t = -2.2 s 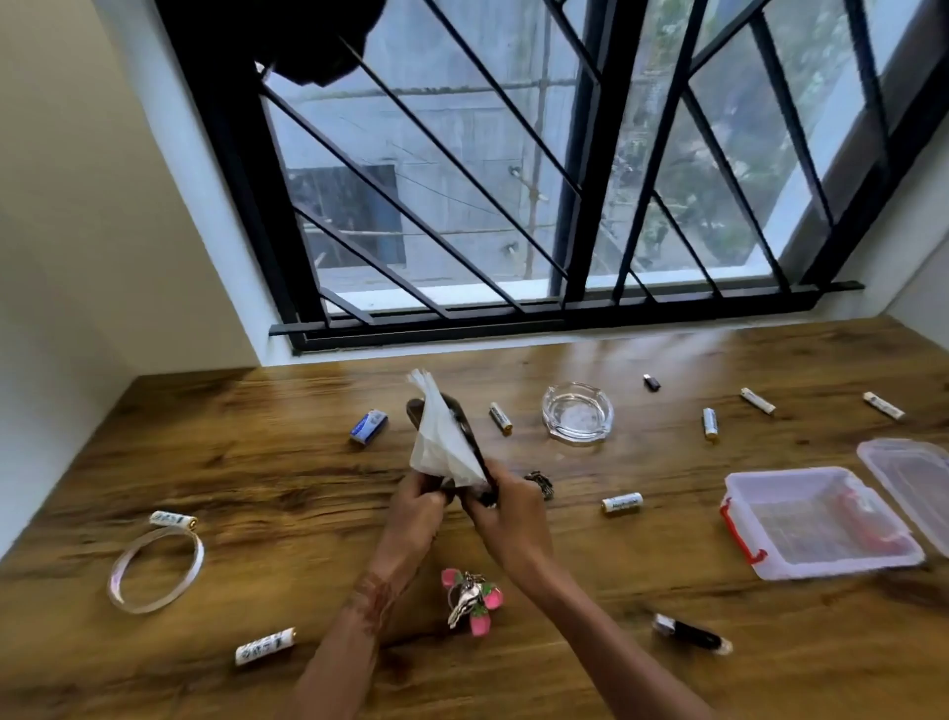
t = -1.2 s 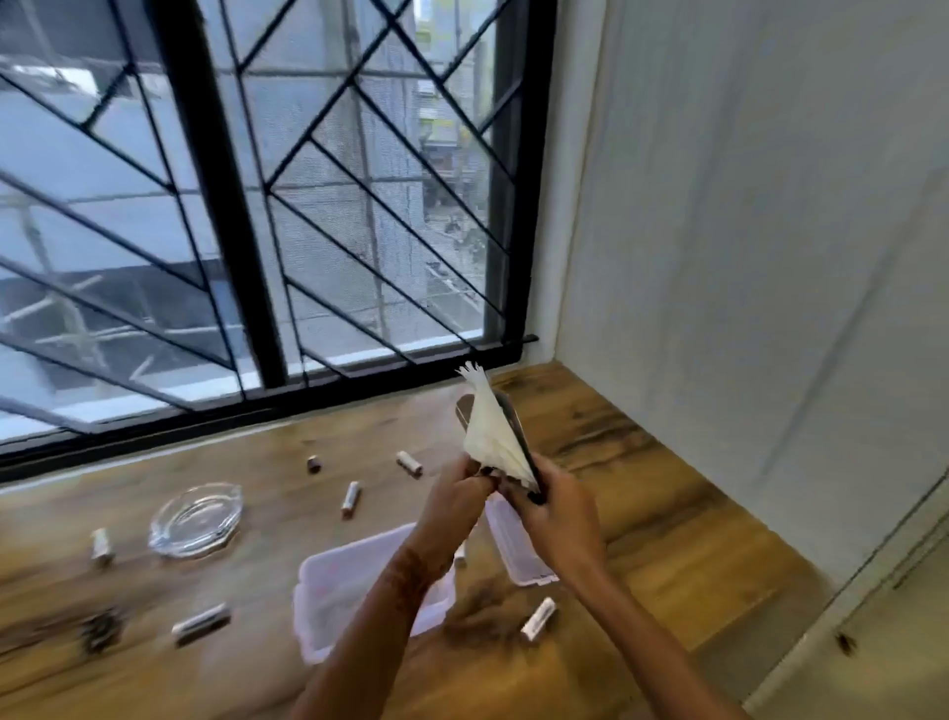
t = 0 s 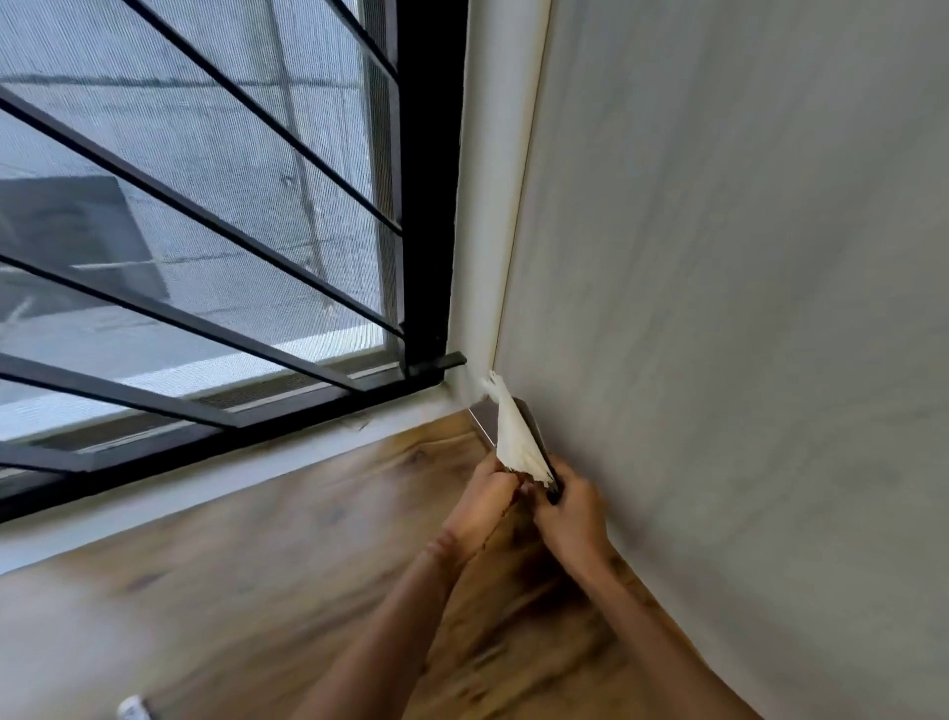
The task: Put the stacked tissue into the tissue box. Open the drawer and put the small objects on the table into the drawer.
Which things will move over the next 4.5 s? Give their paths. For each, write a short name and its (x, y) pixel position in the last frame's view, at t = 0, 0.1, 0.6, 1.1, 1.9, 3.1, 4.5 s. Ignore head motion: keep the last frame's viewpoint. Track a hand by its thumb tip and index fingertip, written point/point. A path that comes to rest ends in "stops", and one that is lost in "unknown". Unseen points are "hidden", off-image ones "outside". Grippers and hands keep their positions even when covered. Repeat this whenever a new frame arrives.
left hand: (520, 489)/(537, 468) (521, 491)/(538, 466) (515, 499)/(539, 467) (512, 598)/(494, 524) unknown
right hand: (523, 480)/(535, 452) (525, 483)/(537, 454) (520, 477)/(548, 449) (526, 547)/(571, 478) unknown

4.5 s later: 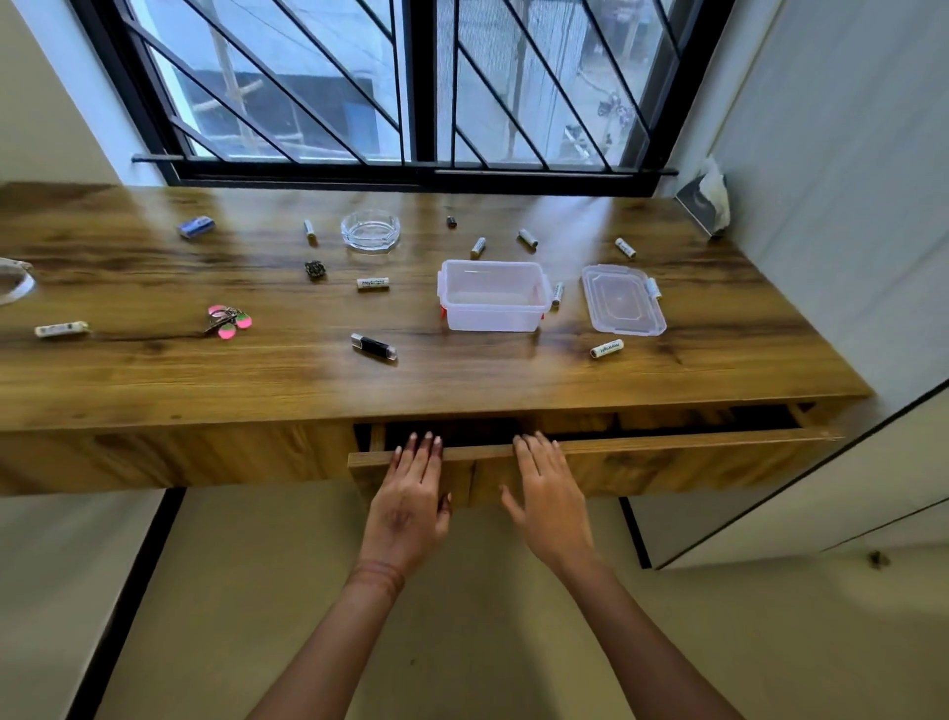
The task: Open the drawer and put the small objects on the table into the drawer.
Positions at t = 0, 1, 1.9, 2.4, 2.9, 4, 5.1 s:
wooden drawer: (593, 453) (640, 526) (519, 395) stops
black USB stick with silver ends: (374, 347) (374, 347) (370, 344) (393, 347) (439, 481) stops
small black cap: (451, 221) (451, 221) (451, 221) (451, 221) (451, 221) (451, 221) (434, 207)
left hand: (438, 516)/(429, 451) (444, 634)/(429, 555) (354, 343)/(332, 328) (351, 352)/(328, 323) (353, 357)/(328, 326) (362, 315)/(330, 290) (369, 315)/(331, 287)
right hand: (502, 495)/(520, 443) (518, 605)/(532, 564) (370, 341)/(377, 327) (391, 354)/(393, 345) (438, 489)/(446, 477) (434, 246)/(440, 257) (434, 217)/(437, 218)

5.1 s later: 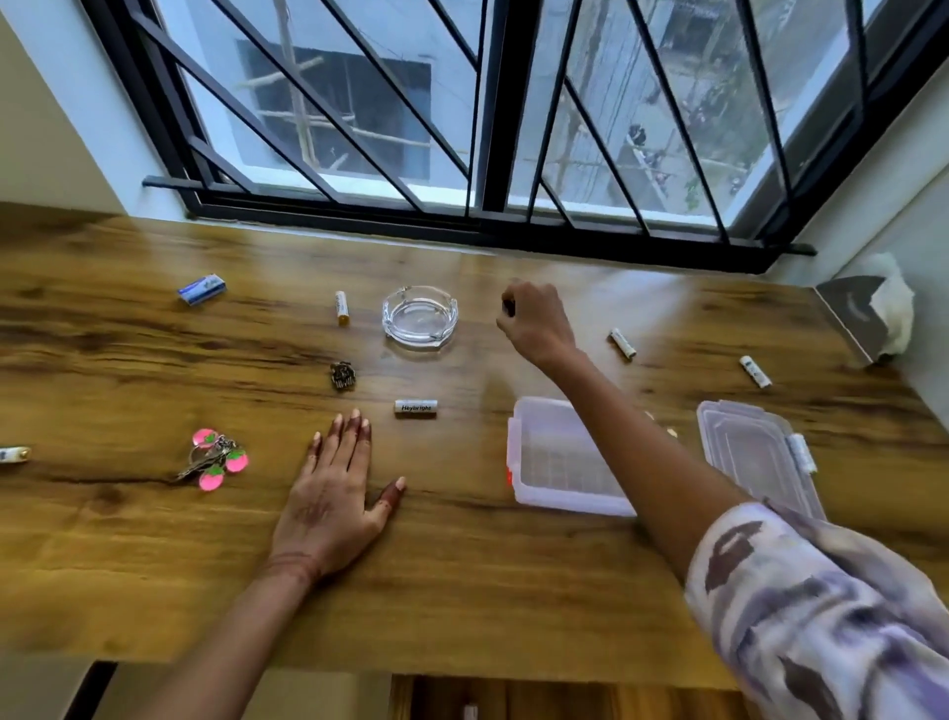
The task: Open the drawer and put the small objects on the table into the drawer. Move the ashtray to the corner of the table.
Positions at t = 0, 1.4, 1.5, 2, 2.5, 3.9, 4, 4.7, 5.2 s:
wooden drawer: (578, 701) (578, 701) (578, 701) outside outside outside outside hidden hidden
small black cap: (509, 306) outside outside outside outside hidden hidden hidden hidden
left hand: (408, 478)/(359, 413) (362, 666)/(336, 579) outside/(344, 641) outside outside (465, 711)/(427, 614) (472, 684)/(422, 583) (405, 425)/(375, 368) (414, 355)/(374, 301)
right hand: (507, 318)/(510, 319) outside/(514, 719) outside outside outside (532, 689)/(573, 597) (509, 697)/(566, 600) (427, 411)/(451, 348) (415, 352)/(435, 317)

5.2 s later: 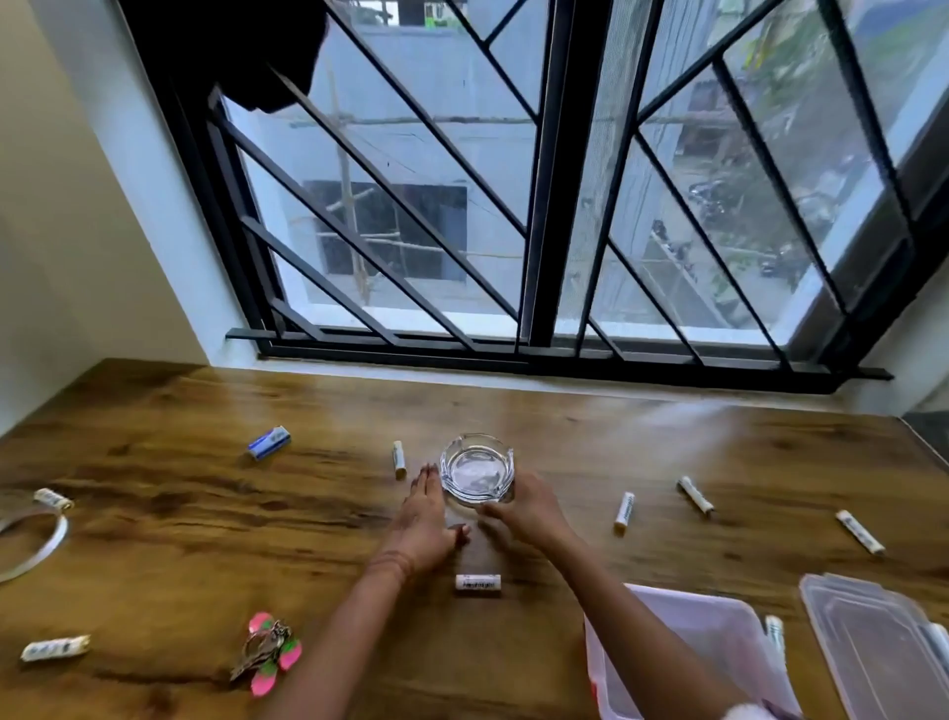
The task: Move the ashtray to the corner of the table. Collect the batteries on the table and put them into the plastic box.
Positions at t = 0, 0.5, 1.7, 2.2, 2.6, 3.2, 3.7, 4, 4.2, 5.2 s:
clear glass ashtray: (477, 469) (501, 453) (888, 457) (892, 457) (901, 460) stops
clear plastic box with red latch: (694, 656) (694, 656) (694, 656) (694, 656) (694, 656) (694, 656) (669, 672) (651, 657) (653, 656) (660, 660)
white AA battery: (774, 635) (774, 635) (774, 635) (774, 635) (774, 635) (774, 635) (774, 635) (773, 635) (772, 635) (580, 652)
left hand: (473, 518)/(432, 456) (487, 491)/(476, 436) (921, 507)/(873, 468) (918, 512)/(865, 454) (899, 484)/(851, 425) (718, 540)/(668, 472) (604, 629)/(579, 570) (579, 615)/(553, 560) (577, 611)/(551, 556) (577, 601)/(557, 558)
right hand: (474, 514)/(492, 469) (501, 493)/(522, 445) (887, 481)/(915, 438) (896, 478)/(921, 426) (890, 473)/(908, 429) (791, 549)/(784, 516) (761, 650)/(734, 623) (758, 618)/(750, 600) (760, 633)/(777, 611) (607, 613)/(607, 598)

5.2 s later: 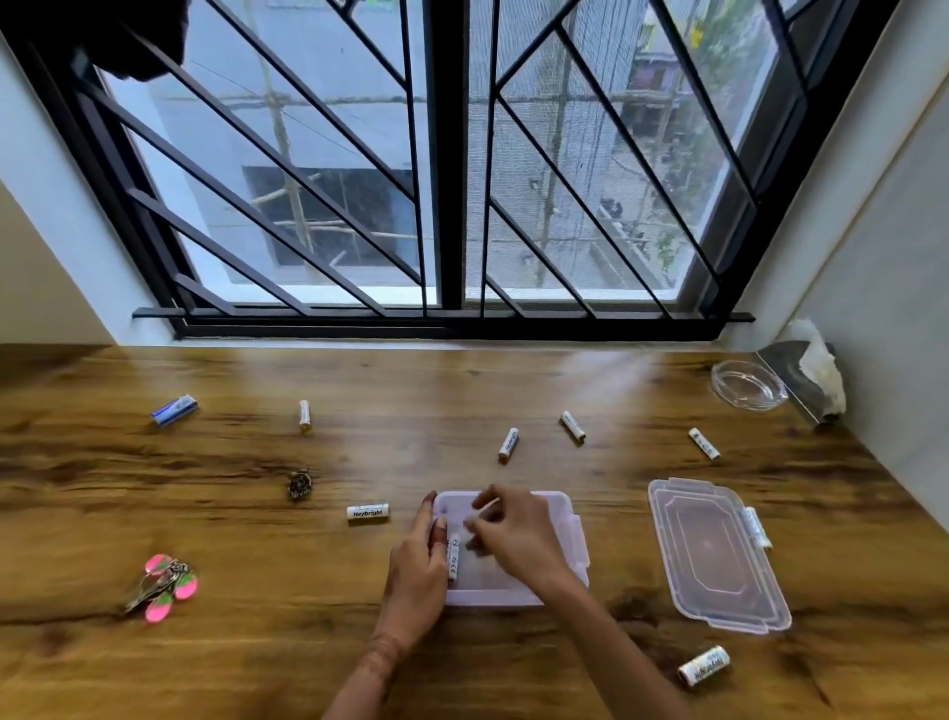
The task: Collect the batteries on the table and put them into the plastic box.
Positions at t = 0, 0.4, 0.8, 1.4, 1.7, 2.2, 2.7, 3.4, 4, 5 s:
white AA battery: (368, 512) (378, 508) (410, 471) (520, 432) (515, 423) (476, 520) (477, 545) stops
white AA battery: (509, 442) (509, 442) (509, 442) (517, 433) (523, 428) (507, 484) (489, 546) stops
white AA battery: (572, 426) (565, 419) (565, 428) (578, 456) (532, 487) (496, 551) hidden hidden hidden (509, 547)
white AA battery: (704, 442) (704, 442) (704, 442) (704, 442) (704, 442) (704, 442) (704, 442) (695, 442) (511, 527) hidden
left hand: (444, 511)/(434, 482) (376, 518)/(374, 492) (411, 469)/(411, 468) (520, 429)/(508, 429) (527, 429)/(526, 435) (468, 511)/(470, 522) (468, 487)/(452, 476) (450, 494)/(449, 470) (437, 513)/(451, 475) (436, 521)/(445, 479)
right hand: (469, 519)/(472, 507) (555, 424)/(566, 404) (569, 433)/(557, 420) (573, 458)/(575, 433) (521, 486)/(524, 466) (488, 532)/(492, 534) (511, 494)/(504, 479) (710, 446)/(689, 443) (510, 530)/(494, 518) (692, 658)/(648, 607)

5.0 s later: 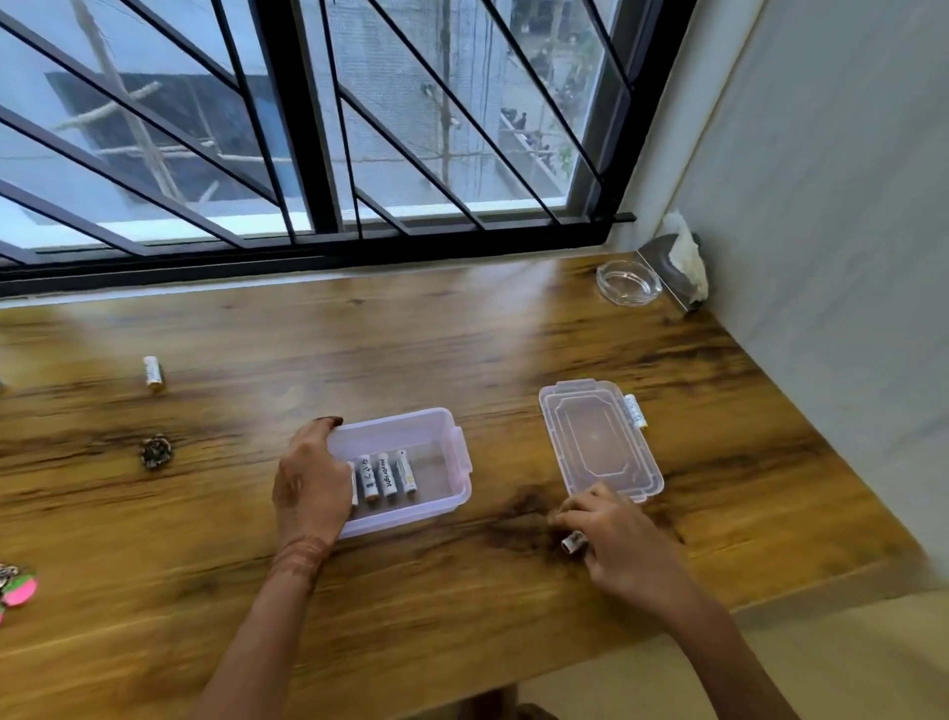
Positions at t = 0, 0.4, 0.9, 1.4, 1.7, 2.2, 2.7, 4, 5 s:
clear plastic box with red latch: (396, 472) (393, 471) (396, 473) (397, 472) (396, 471) (395, 472) (393, 474) (487, 468) (487, 468)
white AA battery: (575, 540) (626, 425) (630, 402) (625, 402) (621, 400) (505, 361) hidden hidden hidden
white AA battery: (635, 411) (635, 411) (635, 420) (634, 420) (630, 417) (511, 389) hidden hidden hidden
white AA battery: (153, 371) (153, 371) (153, 371) (153, 371) (153, 371) (153, 371) (153, 371) (133, 378) outside
left hand: (320, 461)/(328, 416) (320, 461)/(328, 416) (325, 461)/(332, 416) (321, 458)/(332, 414) (321, 458)/(333, 413) (324, 459)/(334, 414) (323, 455)/(332, 411) outside outside
right hand: (576, 535)/(538, 500) (608, 433)/(614, 421) (624, 401)/(638, 405) (615, 411)/(629, 412) (611, 408)/(627, 409) (495, 363)/(500, 370) (425, 441)/(415, 454) (126, 380)/(132, 370) outside

